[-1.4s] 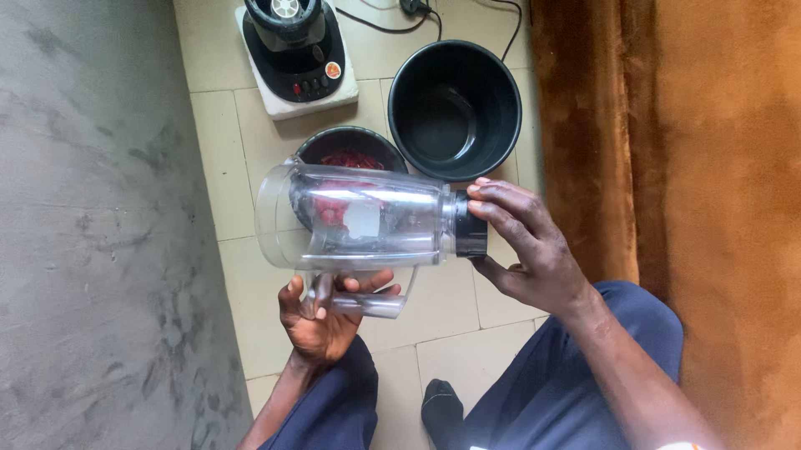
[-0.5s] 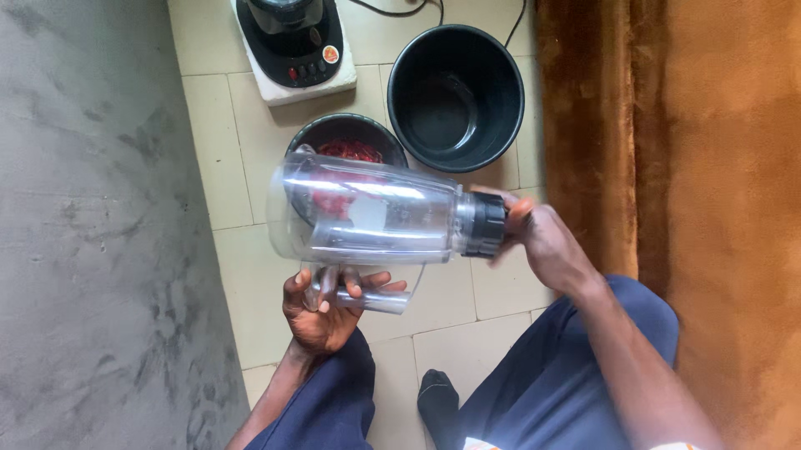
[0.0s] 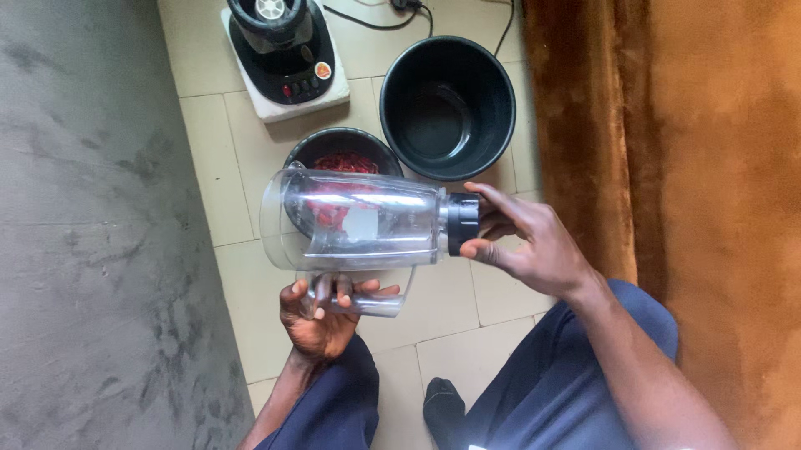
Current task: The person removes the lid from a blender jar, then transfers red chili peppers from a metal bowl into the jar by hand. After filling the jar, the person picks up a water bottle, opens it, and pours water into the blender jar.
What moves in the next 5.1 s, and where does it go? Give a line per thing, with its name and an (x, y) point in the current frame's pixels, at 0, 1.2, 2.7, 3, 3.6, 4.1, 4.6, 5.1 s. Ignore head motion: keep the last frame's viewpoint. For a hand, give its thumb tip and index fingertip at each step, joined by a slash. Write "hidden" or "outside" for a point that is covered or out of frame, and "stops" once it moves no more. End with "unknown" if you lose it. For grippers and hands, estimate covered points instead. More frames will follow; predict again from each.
clear blender jar with black base: (367, 221) (374, 146) hidden hidden hidden hidden hidden hidden
left hand: (295, 279)/(314, 317) (262, 251)/(303, 263) outside unknown
right hand: (465, 257)/(468, 187) (521, 219)/(548, 117) unknown

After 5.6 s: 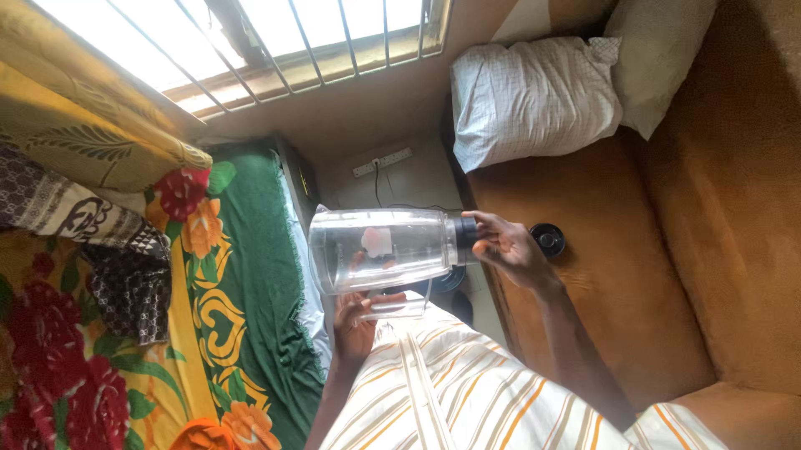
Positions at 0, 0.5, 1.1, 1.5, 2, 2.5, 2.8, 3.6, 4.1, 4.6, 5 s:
clear blender jar with black base: (389, 247) (400, 242) (413, 241) (420, 240) (416, 237) (421, 235) (426, 230) (439, 232) (437, 240) (437, 234) (440, 250)
left hand: (368, 306)/(363, 256) (370, 299)/(365, 249) (383, 296)/(381, 246) (387, 296)/(386, 245) (389, 293)/(389, 242) (388, 292)/(389, 243) (387, 289)/(389, 240) (397, 285)/(403, 246) (409, 301)/(405, 250) (398, 284)/(403, 261) (419, 300)/(430, 277)
right hand: (477, 252)/(464, 215) (486, 252)/(482, 206) (508, 241)/(494, 212) (513, 237)/(498, 210) (513, 234)/(499, 199) (528, 263)/(523, 208) (520, 206)/(503, 228) (520, 246)/(517, 204) (535, 225)/(515, 213) (511, 255)/(536, 197) (521, 230)/(513, 217)

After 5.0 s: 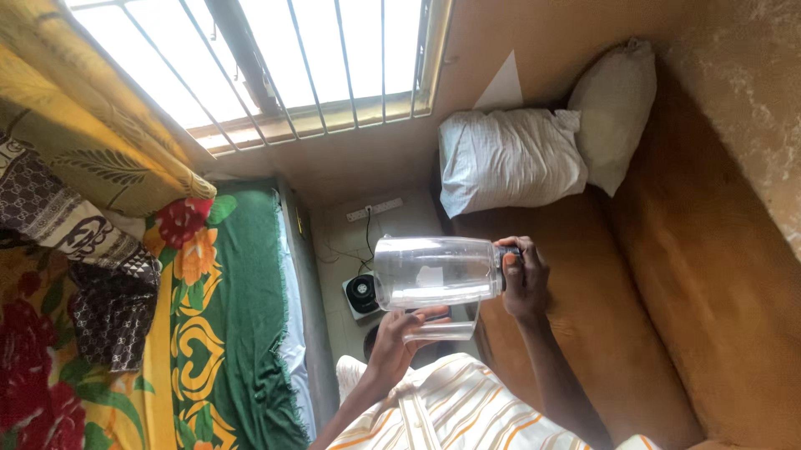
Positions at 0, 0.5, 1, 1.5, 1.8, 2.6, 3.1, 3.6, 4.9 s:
clear blender jar with black base: (441, 271) (442, 264) (436, 273) (432, 264) (419, 262) (418, 263) (426, 287) (439, 292) (421, 320)
left hand: (422, 317)/(431, 301) (418, 315)/(428, 298) (414, 327)/(397, 277) (410, 316)/(388, 271) (405, 311)/(374, 263) (399, 305)/(397, 288) (411, 319)/(405, 310) (435, 317)/(432, 320) (433, 338)/(433, 341)
right hand: (509, 251)/(503, 243) (526, 249)/(508, 238) (525, 266)/(505, 243) (521, 250)/(503, 235) (491, 239)/(476, 234) (458, 275)/(449, 287) (493, 302)/(496, 292) (504, 320)/(507, 315) (477, 286)/(479, 284)

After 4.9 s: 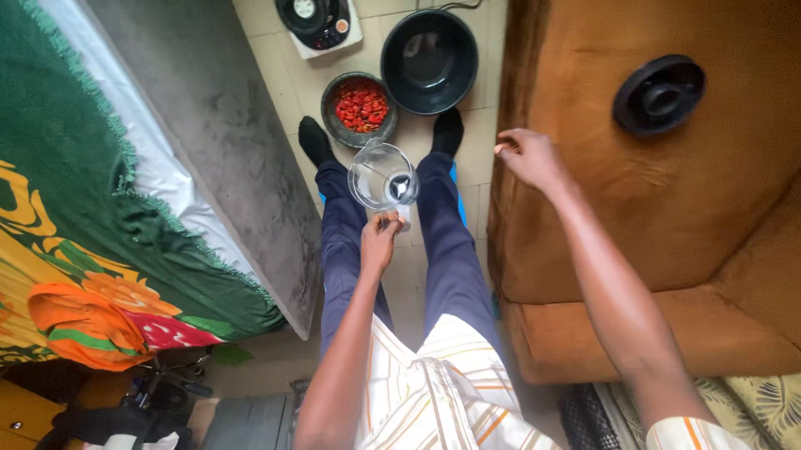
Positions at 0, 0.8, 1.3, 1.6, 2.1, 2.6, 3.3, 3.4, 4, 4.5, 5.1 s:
clear blender jar with black base: (383, 179) (352, 179) (318, 145) (326, 146) (319, 156) (334, 154) (338, 154) (339, 151) (334, 143) (326, 147) (323, 143)
left hand: (397, 220)/(397, 216) (371, 219)/(368, 214) (344, 185)/(336, 173) (351, 182)/(339, 163) (346, 186)/(338, 174) (351, 187)/(345, 178) (350, 184)/(346, 174) (350, 184)/(346, 176) (345, 182)/(339, 175) (338, 182)/(334, 171) (336, 181)/(334, 171)
right hand: (496, 147)/(502, 134) (400, 154)/(403, 148) (420, 175)/(420, 171) (393, 143)/(393, 138) (398, 127)/(388, 115) (403, 125)/(397, 115) (397, 128)/(393, 122) (399, 137)/(398, 125) (396, 124)/(388, 116) (387, 127)/(389, 114) (394, 125)/(389, 126)

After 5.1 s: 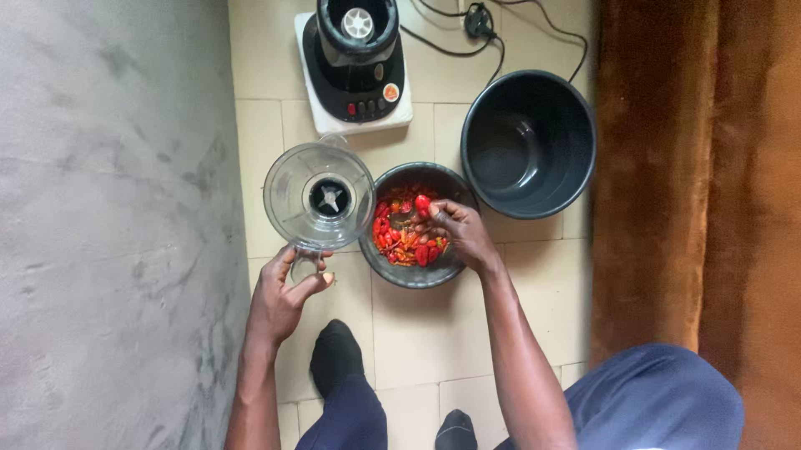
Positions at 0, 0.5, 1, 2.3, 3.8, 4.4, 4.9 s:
plump red chili pepper: (422, 202) (428, 213) (312, 197) stops
slender red chili pepper: hidden hidden hidden (393, 211) (327, 219) stops
right hand: (434, 208)/(422, 212) (428, 217)/(430, 208) (409, 185)/(406, 173) (391, 215)/(383, 201) (418, 193)/(414, 190) (418, 228)/(413, 215) (392, 233)/(389, 218)

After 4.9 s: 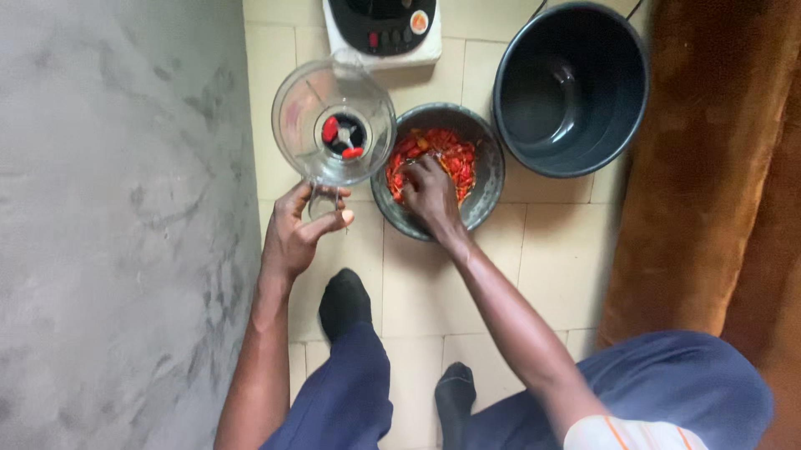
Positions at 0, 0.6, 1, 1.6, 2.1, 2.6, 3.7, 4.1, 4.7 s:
small red chili pepper: hidden (434, 172) (435, 165) (332, 147) stops
small red chili pepper: hidden hidden hidden hidden hidden (417, 181) (327, 139) stops
right hand: (408, 183)/(407, 166) (448, 176)/(440, 163) (445, 168)/(447, 156) (441, 140)/(438, 125) (408, 198)/(412, 183) (424, 184)/(418, 173) (445, 189)/(443, 175) (416, 203)/(416, 187) (433, 185)/(429, 161)

